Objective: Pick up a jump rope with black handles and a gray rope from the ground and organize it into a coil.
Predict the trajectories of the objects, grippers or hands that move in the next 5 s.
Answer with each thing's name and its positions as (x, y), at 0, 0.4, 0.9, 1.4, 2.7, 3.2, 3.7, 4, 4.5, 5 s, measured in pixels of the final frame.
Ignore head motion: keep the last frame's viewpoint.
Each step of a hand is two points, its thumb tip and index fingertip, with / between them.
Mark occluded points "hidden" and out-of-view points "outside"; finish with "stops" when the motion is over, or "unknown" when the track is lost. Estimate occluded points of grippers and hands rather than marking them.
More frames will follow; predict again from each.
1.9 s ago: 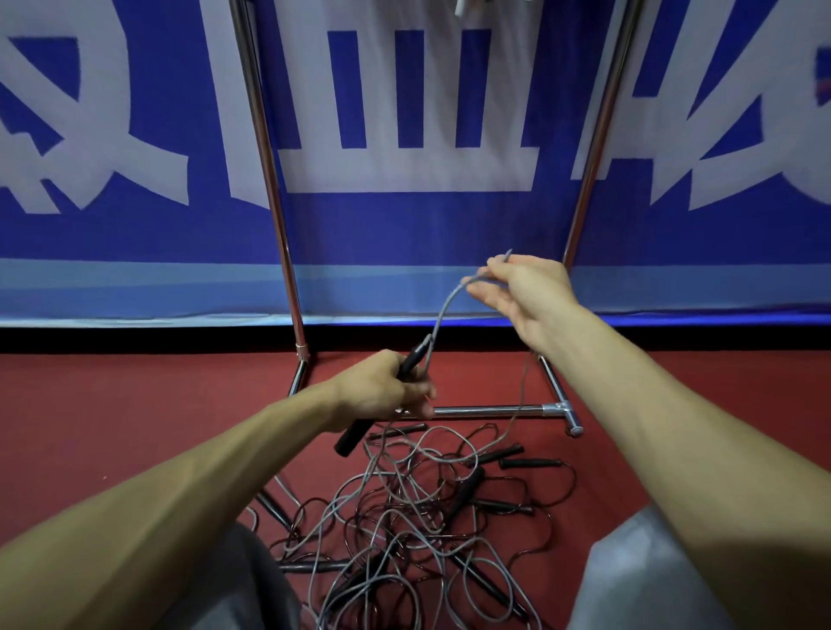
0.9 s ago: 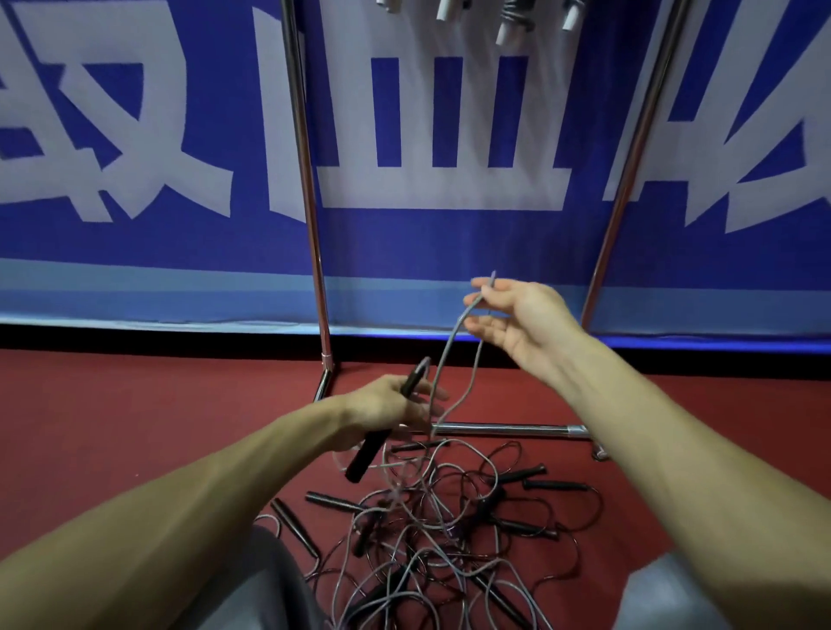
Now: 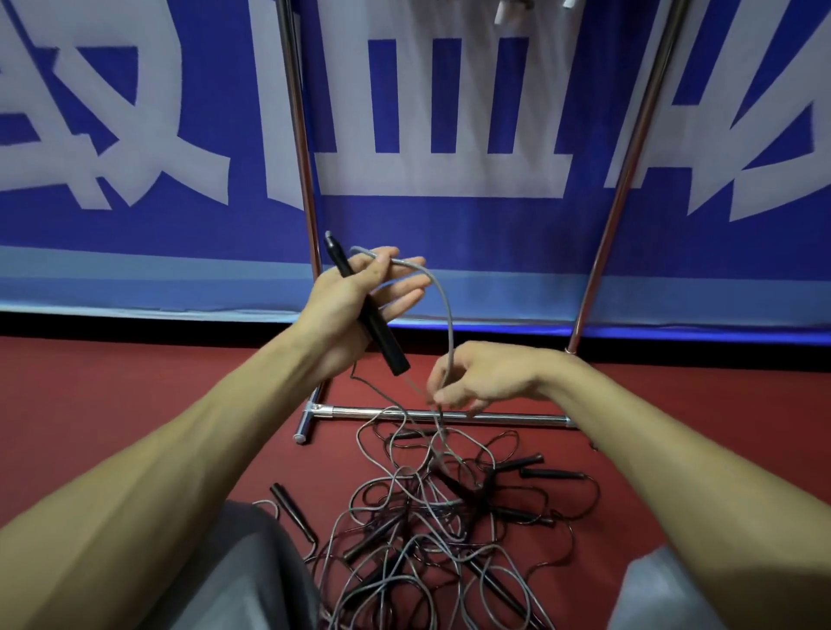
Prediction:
gray jump rope with black handles: (371, 312) (398, 385) (417, 363) (386, 333) (443, 370) (449, 341) (467, 305) (466, 310) (458, 305) (377, 265)
left hand: (388, 251)/(398, 255) (439, 376)/(455, 360) (461, 323)/(472, 340) (398, 267)/(421, 283) (449, 380)/(431, 377) (449, 353)/(429, 373) (466, 322)/(450, 339) (468, 336)/(452, 346) (470, 318)/(443, 341) (402, 265)/(395, 292)
right hand: (442, 400)/(431, 402) (479, 277)/(479, 273) (499, 320)/(486, 315) (449, 362)/(457, 358) (455, 310)/(493, 378) (446, 306)/(490, 335) (525, 251)/(545, 277) (521, 236)/(540, 282) (518, 225)/(529, 278) (449, 367)/(469, 378)

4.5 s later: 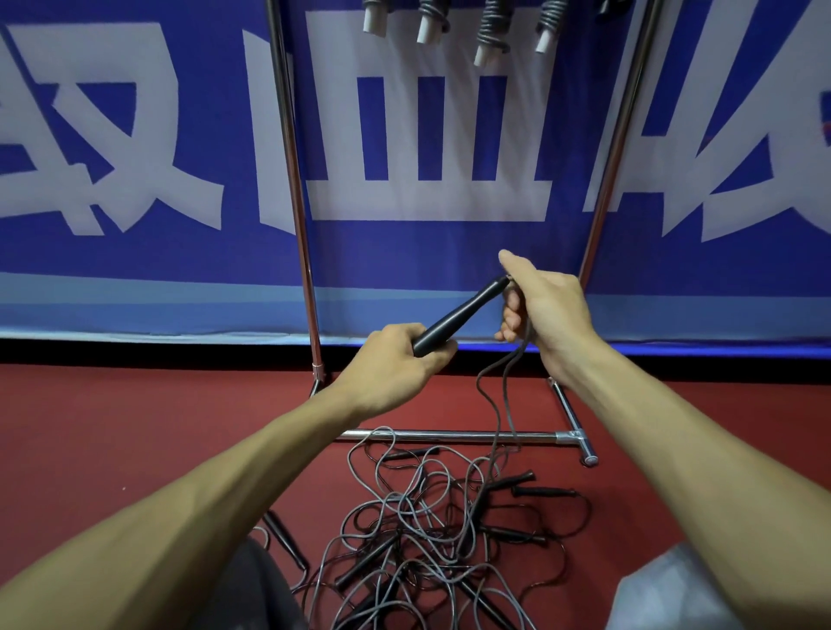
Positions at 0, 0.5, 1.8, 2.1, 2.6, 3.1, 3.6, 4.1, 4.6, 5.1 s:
gray jump rope with black handles: (444, 327) (367, 290) (446, 377) (459, 350) (392, 319) (451, 384) (466, 414) (439, 328) (401, 319) (388, 329)
left hand: (455, 339)/(431, 362) (390, 289)/(384, 315) (444, 329)/(411, 397) (431, 390)/(449, 378) (383, 296)/(381, 341) (447, 359)/(408, 414) (471, 429)/(440, 422) (438, 372)/(434, 344) (399, 344)/(380, 332) (395, 349)/(371, 341)
right hand: (498, 252)/(509, 301) (437, 387)/(456, 397) (472, 316)/(476, 326) (490, 315)/(489, 317) (418, 407)/(421, 403) (453, 349)/(453, 355) (466, 374)/(483, 390) (454, 394)/(461, 398) (420, 430)/(449, 424) (462, 417)/(437, 406)

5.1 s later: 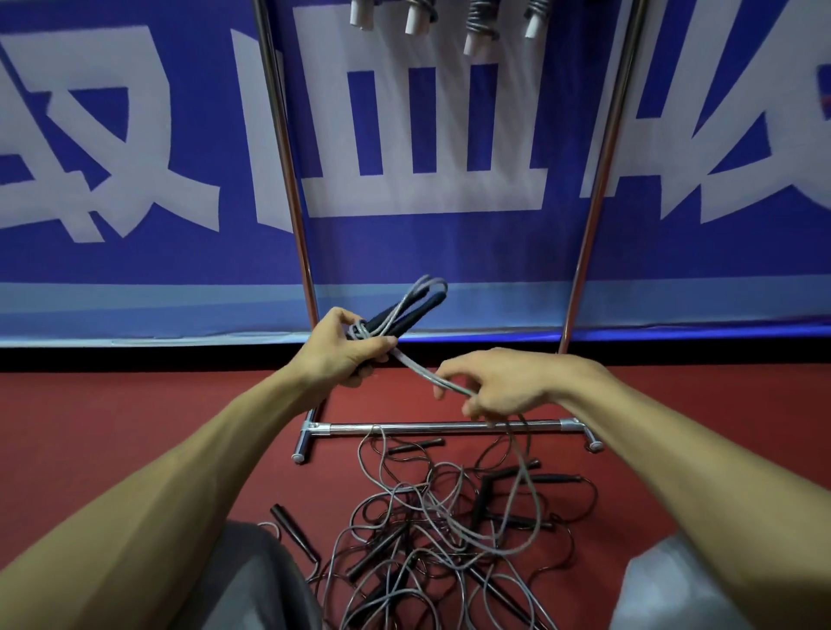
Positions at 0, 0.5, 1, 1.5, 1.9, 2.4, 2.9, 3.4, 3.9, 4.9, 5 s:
gray jump rope with black handles: (387, 322) (451, 403) (484, 408) (416, 299) (375, 308) (433, 389) (452, 328) (364, 300) (413, 370) (404, 323) (406, 323)
left hand: (394, 341)/(370, 334) (433, 429)/(429, 400) (484, 429)/(454, 408) (408, 315)/(415, 323) (376, 326)/(375, 314) (398, 406)/(417, 380) (451, 350)/(447, 353) (363, 309)/(368, 290) (398, 397)/(402, 373) (406, 325)/(415, 334) (410, 325)/(418, 337)
right hand: (463, 406)/(438, 396) (447, 352)/(441, 353) (468, 337)/(480, 343) (440, 348)/(458, 381) (457, 406)/(455, 391) (452, 324)/(450, 328) (478, 321)/(479, 337) (438, 410)/(443, 392) (428, 335)/(426, 346) (453, 393)/(454, 388) (461, 402)/(461, 389)

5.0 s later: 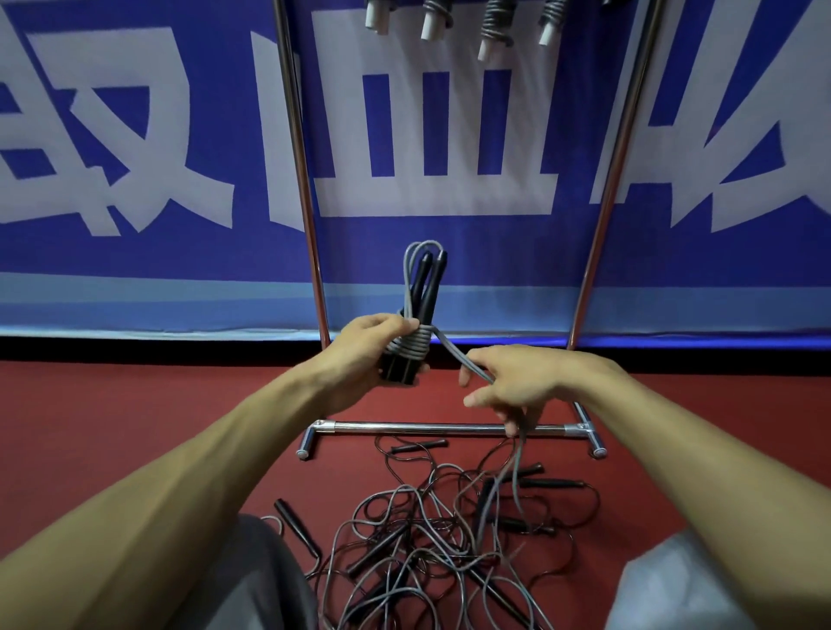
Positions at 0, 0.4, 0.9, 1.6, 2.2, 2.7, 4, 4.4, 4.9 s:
gray jump rope with black handles: (414, 322) (422, 349) (452, 401) (434, 340) (423, 368) (437, 389) (378, 347) (431, 414) (431, 394)
left hand: (418, 324)/(426, 336) (426, 366)/(413, 357) (446, 430)/(457, 399) (442, 333)/(454, 345) (437, 398)/(418, 365) (434, 414)/(435, 394) (393, 337)/(395, 342) (429, 440)/(435, 421) (464, 402)/(448, 401)
right hand: (467, 402)/(466, 389) (462, 385)/(467, 392) (444, 377)/(480, 358) (477, 387)/(482, 368) (460, 384)/(462, 388) (436, 362)/(449, 335) (450, 396)/(454, 397) (438, 366)/(424, 369) (464, 336)/(480, 340)

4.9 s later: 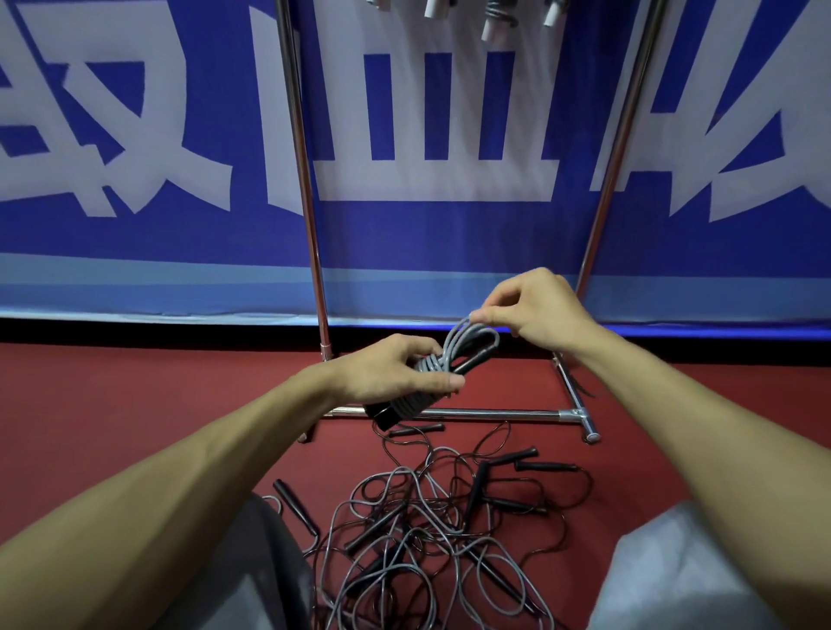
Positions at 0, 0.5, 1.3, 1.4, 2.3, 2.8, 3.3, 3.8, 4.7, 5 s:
gray jump rope with black handles: (431, 374) (425, 389) (398, 344) (399, 349) (439, 365) (402, 338) (434, 395) (441, 360) (397, 336) (408, 352)
left hand: (464, 381)/(448, 380) (453, 413)/(424, 403) (402, 321)/(409, 320) (410, 323)/(413, 330) (462, 352)/(468, 358) (416, 311)/(425, 309) (440, 412)/(436, 407) (475, 363)/(470, 361) (417, 301)/(420, 316) (433, 315)/(439, 333)
right hand: (465, 317)/(480, 322) (437, 314)/(453, 319) (444, 347)/(454, 365) (453, 362)/(460, 371) (480, 332)/(487, 345) (448, 349)/(467, 365) (443, 358)/(432, 356) (472, 317)/(494, 332) (439, 326)/(442, 348) (470, 259)/(437, 272)

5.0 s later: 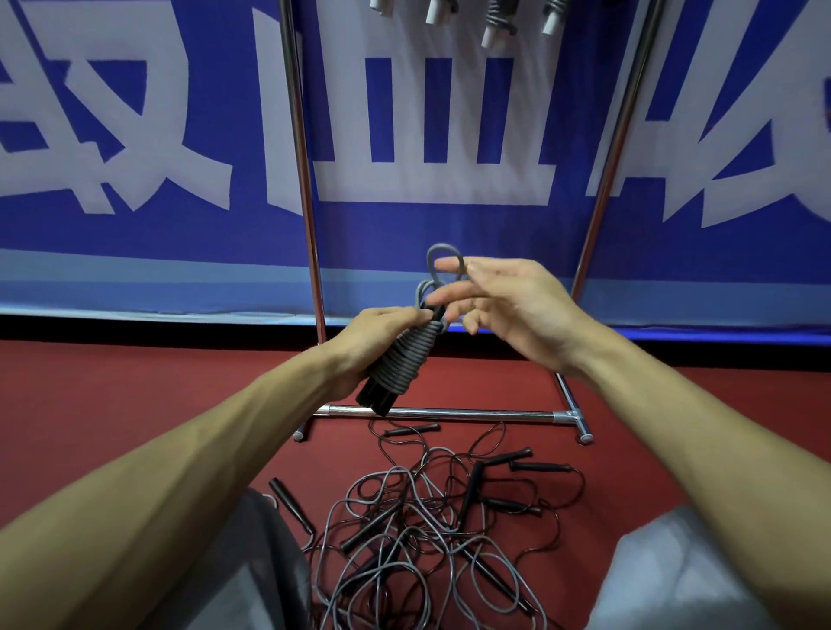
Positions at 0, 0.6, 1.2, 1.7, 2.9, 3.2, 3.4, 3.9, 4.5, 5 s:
gray jump rope with black handles: (406, 351) (408, 360) (412, 337) (427, 340) (410, 307) (395, 181) (359, 85) outside outside outside
left hand: (432, 315)/(437, 333) (435, 319)/(440, 347) (433, 295)/(438, 294) (453, 312)/(457, 279) (418, 302)/(425, 252) (396, 78)/(400, 81) outside outside outside outside
right hand: (468, 260)/(436, 273) (449, 278)/(441, 281) (445, 292)/(450, 279) (464, 295)/(470, 294) (433, 182)/(434, 203) outside/(404, 24) outside outside outside outside

